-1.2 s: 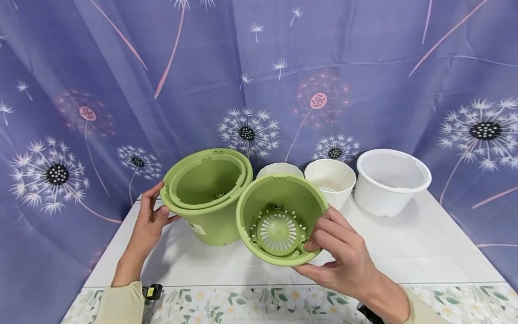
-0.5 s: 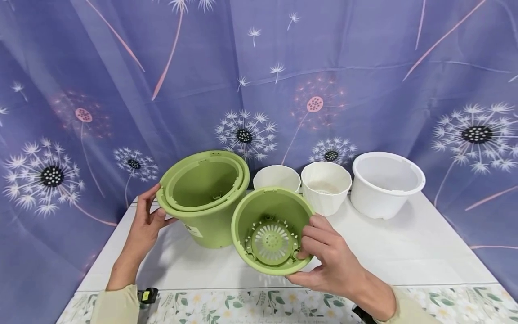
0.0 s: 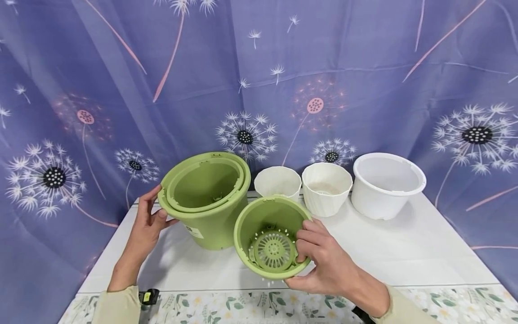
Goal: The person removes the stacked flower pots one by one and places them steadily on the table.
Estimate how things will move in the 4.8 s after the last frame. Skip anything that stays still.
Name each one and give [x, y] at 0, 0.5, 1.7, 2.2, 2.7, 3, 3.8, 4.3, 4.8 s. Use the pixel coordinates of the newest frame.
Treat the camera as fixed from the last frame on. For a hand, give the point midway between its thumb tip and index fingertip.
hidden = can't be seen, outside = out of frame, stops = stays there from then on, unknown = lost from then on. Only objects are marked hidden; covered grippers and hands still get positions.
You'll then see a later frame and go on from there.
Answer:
right hand: [296, 270] [295, 271] [294, 268] [290, 269] [279, 257] [279, 250] [270, 239] [262, 232] [254, 230]

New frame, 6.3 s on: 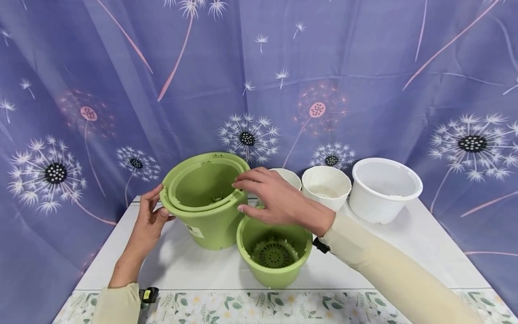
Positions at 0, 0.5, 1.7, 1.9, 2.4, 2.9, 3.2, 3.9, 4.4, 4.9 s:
right hand: [238, 197] [239, 198] [227, 203] [225, 202] [225, 204] [227, 204] [227, 203] [229, 207] [230, 208] [228, 204]

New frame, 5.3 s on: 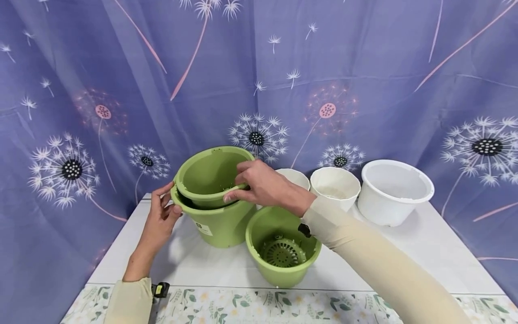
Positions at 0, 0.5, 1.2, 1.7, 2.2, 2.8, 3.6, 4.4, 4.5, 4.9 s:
medium green flower pot: [215, 177] [214, 175] [215, 172] [214, 169] [216, 162] [224, 146] [245, 134] [266, 138] [268, 139] [286, 144]
right hand: [233, 200] [234, 196] [233, 186] [231, 182] [231, 173] [239, 154] [264, 145] [290, 152] [293, 153] [312, 162]

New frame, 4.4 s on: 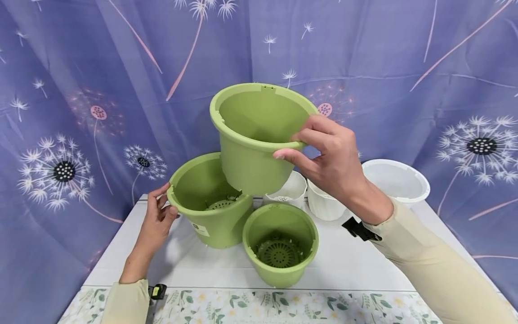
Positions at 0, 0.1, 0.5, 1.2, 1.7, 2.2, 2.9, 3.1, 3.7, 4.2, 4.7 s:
medium green flower pot: [261, 139] [264, 139] [281, 144] [312, 153] [338, 163] [358, 172] [374, 190] [378, 196] [380, 214] [376, 227] [375, 232]
right hand: [286, 152] [288, 154] [307, 163] [342, 176] [368, 193] [391, 205] [410, 233] [412, 240] [415, 261] [404, 271] [399, 273]

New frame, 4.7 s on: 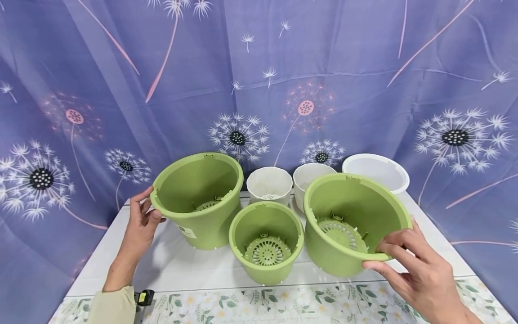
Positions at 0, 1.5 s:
right hand: [375, 263] [366, 269]

